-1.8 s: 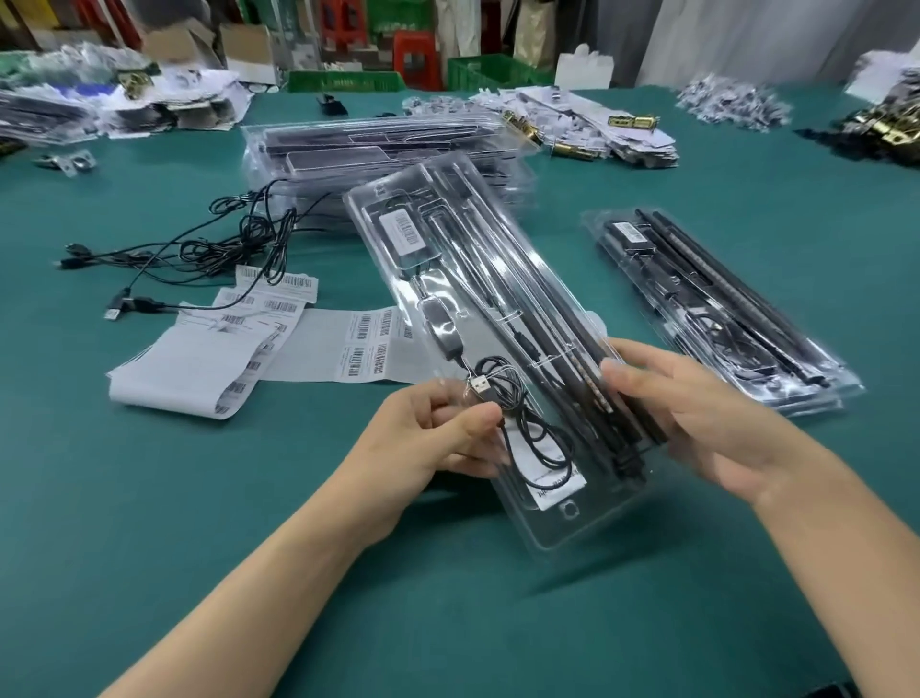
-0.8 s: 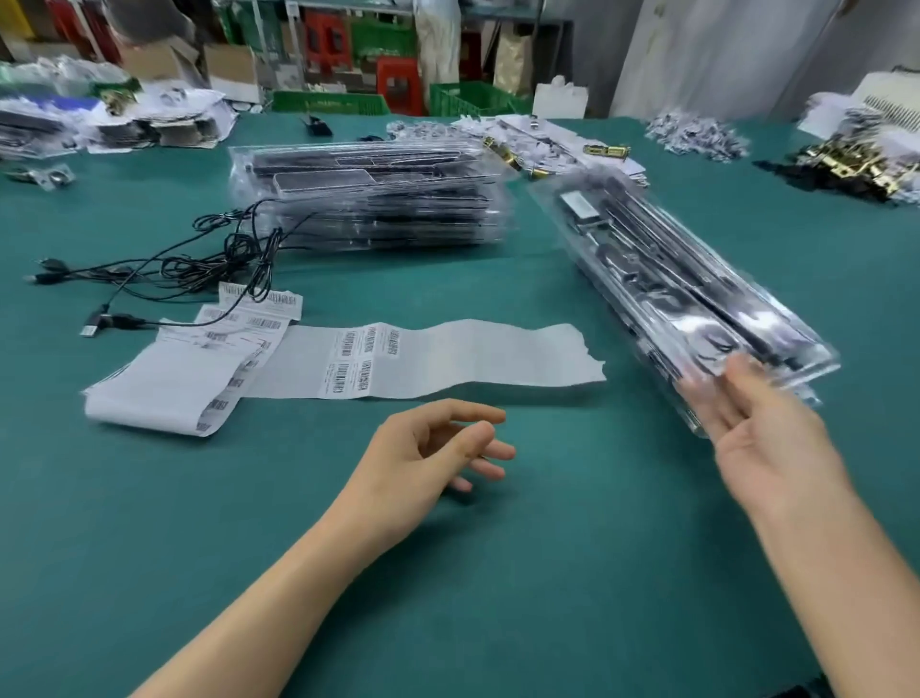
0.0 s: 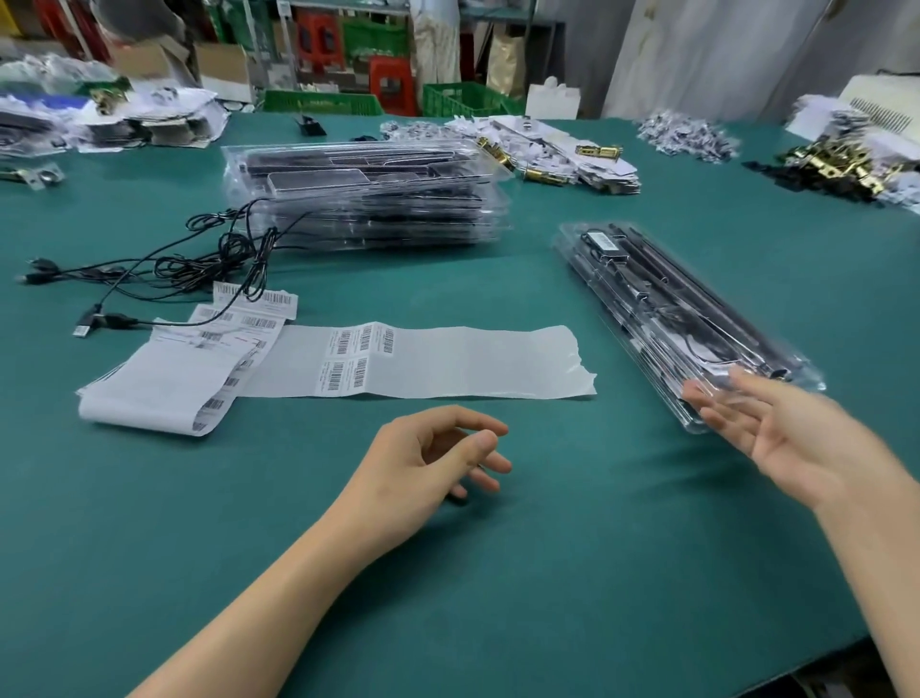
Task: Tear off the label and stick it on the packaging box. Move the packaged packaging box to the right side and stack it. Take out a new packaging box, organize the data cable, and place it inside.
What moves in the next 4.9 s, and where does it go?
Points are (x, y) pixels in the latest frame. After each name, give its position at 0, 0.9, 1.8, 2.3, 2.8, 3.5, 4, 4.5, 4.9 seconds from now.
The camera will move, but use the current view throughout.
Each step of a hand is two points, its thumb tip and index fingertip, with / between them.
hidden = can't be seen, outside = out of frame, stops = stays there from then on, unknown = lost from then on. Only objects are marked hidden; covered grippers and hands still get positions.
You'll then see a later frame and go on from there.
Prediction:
clear blister package with black rods: (367, 167) (367, 167) (389, 167) (387, 155) (463, 71) (535, 281) (531, 290) (544, 319) (531, 362)
black USB data cable: hidden hidden hidden hidden hidden (344, 378) (363, 421) (407, 475) (403, 524)
left hand: (487, 429)/(506, 428) (477, 420)/(495, 422) (334, 219)/(335, 160) (269, 145)/(316, 127) (316, 83)/(345, 46) (392, 352)/(332, 277) (361, 381)/(362, 401) (456, 456)/(432, 471) (457, 576)/(435, 517)
right hand: (723, 368)/(716, 380) (566, 345)/(566, 350) (453, 338)/(454, 352) (399, 373)/(408, 349) (406, 348)/(415, 319) (496, 300)/(499, 314) (486, 312)/(478, 316) (471, 334)/(456, 345) (496, 371)/(464, 403)

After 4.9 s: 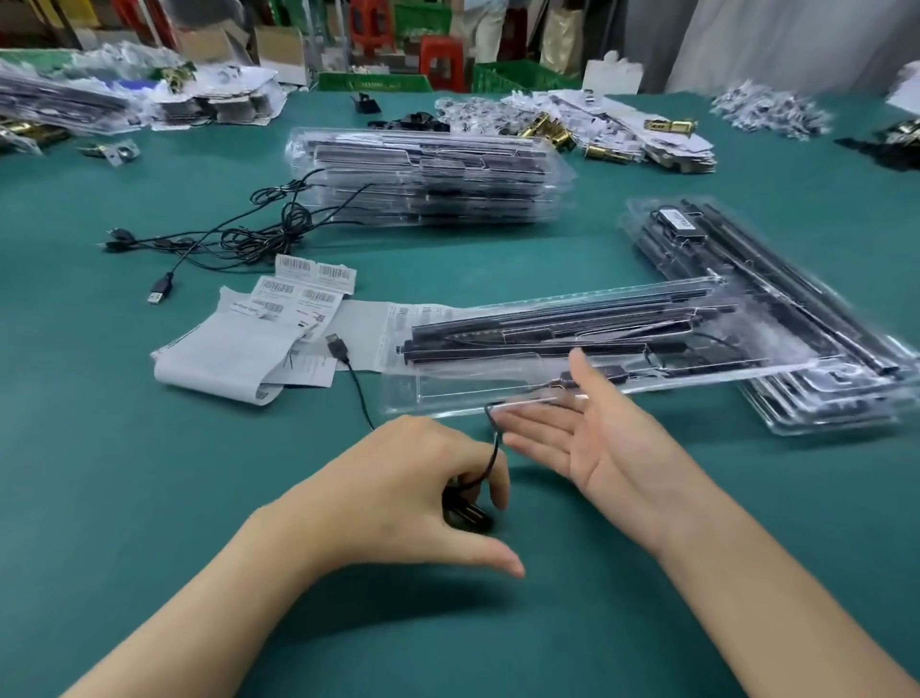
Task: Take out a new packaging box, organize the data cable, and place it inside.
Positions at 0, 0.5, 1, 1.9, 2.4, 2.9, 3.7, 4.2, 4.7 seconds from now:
clear blister package with black rods: (604, 345) (538, 369) (559, 359) stops
black USB data cable: (466, 507) (428, 507) (512, 517) (425, 385) (453, 314) (463, 342) (483, 365) (470, 372) (475, 374)
left hand: (524, 566)/(498, 503) (442, 583)/(486, 530) (505, 536)/(504, 511) (387, 368)/(379, 410) (419, 331)/(429, 339) (448, 366)/(450, 386) (423, 373)/(433, 367) (452, 379)/(440, 381) (462, 393)/(461, 391)
right hand: (565, 353)/(526, 386) (527, 396)/(481, 420) (542, 450)/(513, 389) (476, 345)/(482, 380) (473, 349)/(463, 368) (478, 339)/(482, 387) (470, 353)/(477, 382) (458, 363)/(453, 386) (469, 368)/(455, 379)

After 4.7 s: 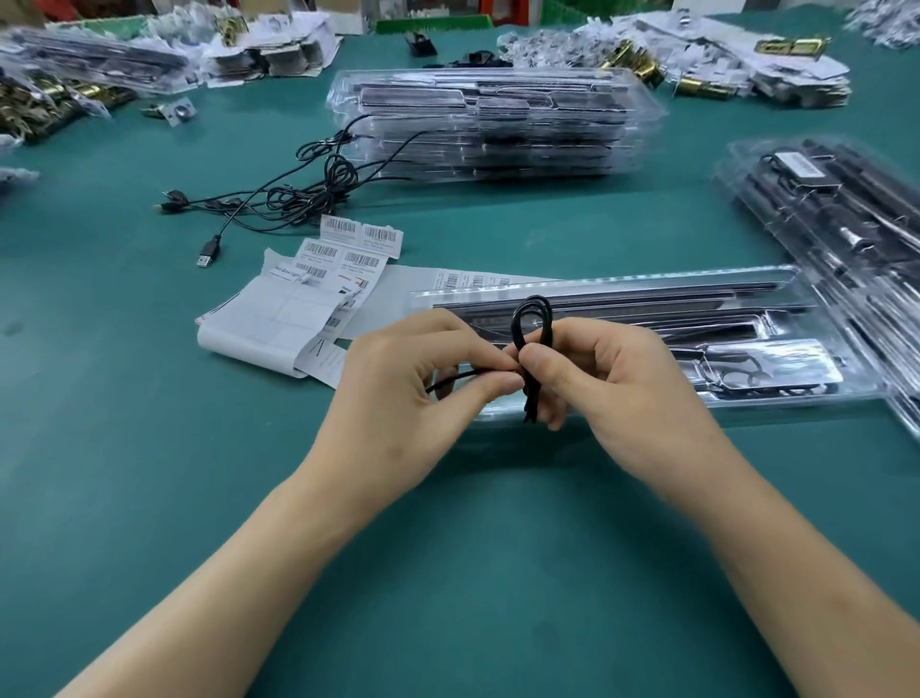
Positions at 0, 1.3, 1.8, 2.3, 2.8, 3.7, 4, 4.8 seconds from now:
clear blister package with black rods: (640, 343) (640, 343) (640, 343) (640, 343) (640, 343) (640, 343) (640, 343) (614, 355)
black USB data cable: (532, 357) (530, 355) (539, 351) (515, 360) (489, 356) (508, 430) (511, 484) (535, 477)
left hand: (515, 378)/(514, 377) (487, 379)/(498, 381) (466, 352)/(495, 349) (511, 379)/(487, 343) (508, 363)/(501, 362) (508, 435)/(493, 427) (506, 480)/(494, 480) (490, 417)/(488, 406)
right hand: (524, 349)/(507, 362) (515, 368)/(506, 364) (525, 352)/(515, 363) (506, 358)/(495, 369) (500, 398)/(484, 400) (543, 416)/(497, 463) (517, 431)/(537, 503) (545, 444)/(526, 474)

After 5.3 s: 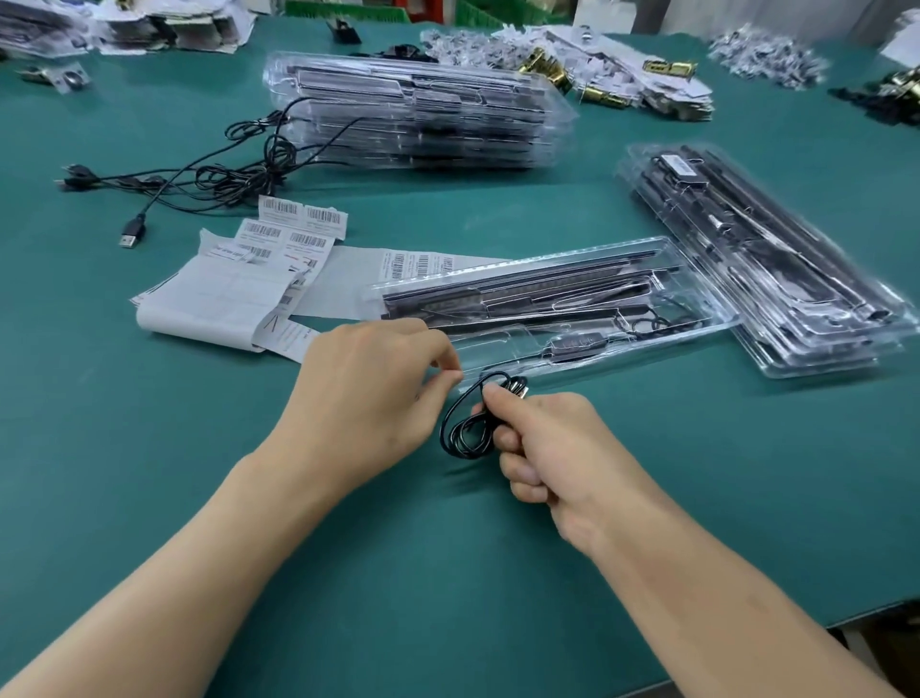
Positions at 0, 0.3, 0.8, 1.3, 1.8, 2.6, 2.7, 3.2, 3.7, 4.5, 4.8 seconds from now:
black USB data cable: (482, 417) (481, 417) (487, 414) (487, 422) (482, 413) (488, 410) (487, 410) (477, 413) (473, 407) (476, 403) (471, 395)
right hand: (486, 390)/(480, 420) (486, 386)/(473, 414) (485, 388)/(480, 417) (485, 399)/(482, 428) (475, 380)/(487, 411) (481, 377)/(485, 410) (482, 375)/(499, 413) (483, 387)/(491, 425) (484, 377)/(484, 436) (472, 394)/(467, 425) (469, 380)/(455, 421)

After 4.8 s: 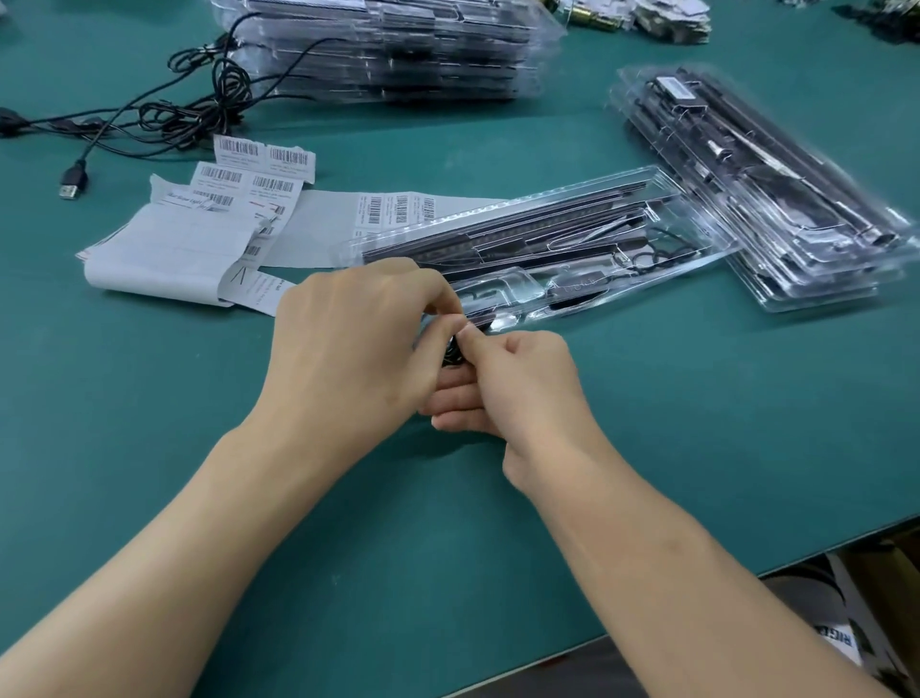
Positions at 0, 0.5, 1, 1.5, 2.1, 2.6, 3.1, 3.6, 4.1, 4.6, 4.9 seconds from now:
clear blister package with black rods: (536, 259) (538, 257) (546, 258) (548, 256) (561, 259) (558, 266) stops
black USB data cable: (460, 343) (453, 336) (464, 327) (448, 326) (442, 322) (468, 309) stops
left hand: (455, 310)/(451, 318) (446, 314)/(444, 323) (442, 324)/(441, 326) (443, 330)/(437, 334) (409, 350)/(434, 333) (373, 381)/(352, 381) (394, 410)/(376, 353) (413, 382)/(388, 359) (387, 407)/(391, 352) (404, 408)/(416, 353) (414, 401)/(416, 352)
right hand: (457, 325)/(444, 368) (453, 361)/(459, 346) (438, 339)/(464, 304) (476, 326)/(477, 315) (478, 320)/(483, 321) (482, 321)/(496, 332) (482, 320)/(495, 329) (486, 315)/(501, 331) stops

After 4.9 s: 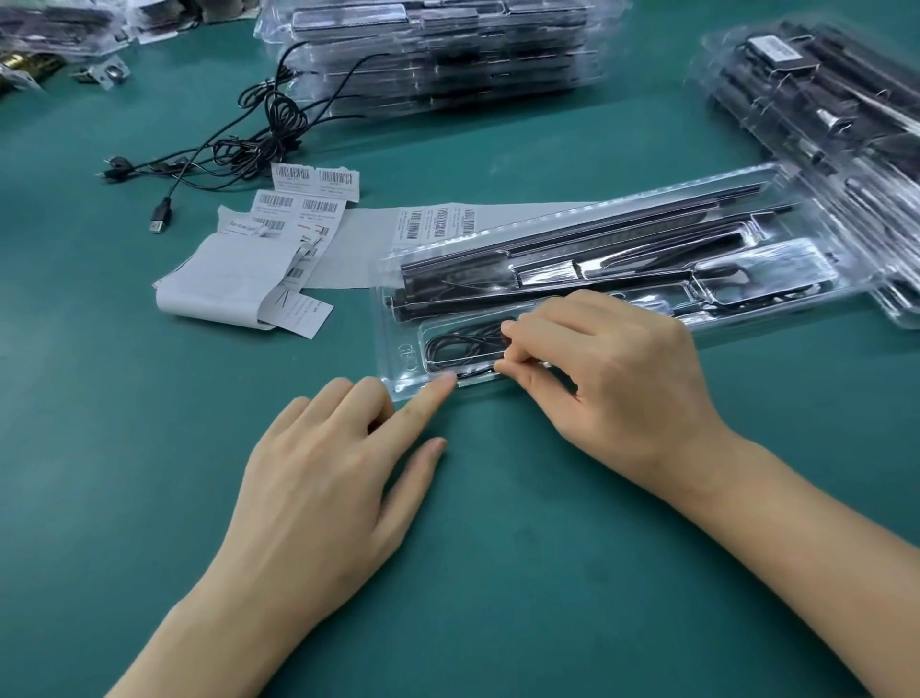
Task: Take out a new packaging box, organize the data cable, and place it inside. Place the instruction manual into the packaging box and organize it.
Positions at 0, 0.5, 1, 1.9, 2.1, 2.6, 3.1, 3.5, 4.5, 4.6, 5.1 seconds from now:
small white instruction card: (299, 314) (299, 314) (299, 314) (291, 327) (291, 308) (524, 326) (568, 300) (636, 374) (579, 382) (584, 383) (598, 374)
left hand: (430, 433)/(439, 377) (412, 486)/(426, 406) (291, 248)/(285, 216) (268, 263)/(254, 256) (258, 250)/(247, 248) (492, 259)/(501, 292) (545, 313)/(537, 308) (506, 397)/(506, 343) (483, 346)/(471, 348) stops
right hand: (512, 344)/(531, 361) (509, 346)/(529, 359) (501, 363)/(515, 370) (292, 303)/(302, 283) (319, 279)/(334, 284) (594, 325)/(605, 320) (600, 308)/(596, 317) (622, 389)/(610, 405) (551, 395)/(532, 388) (556, 395)/(532, 383) (569, 395)/(543, 386)

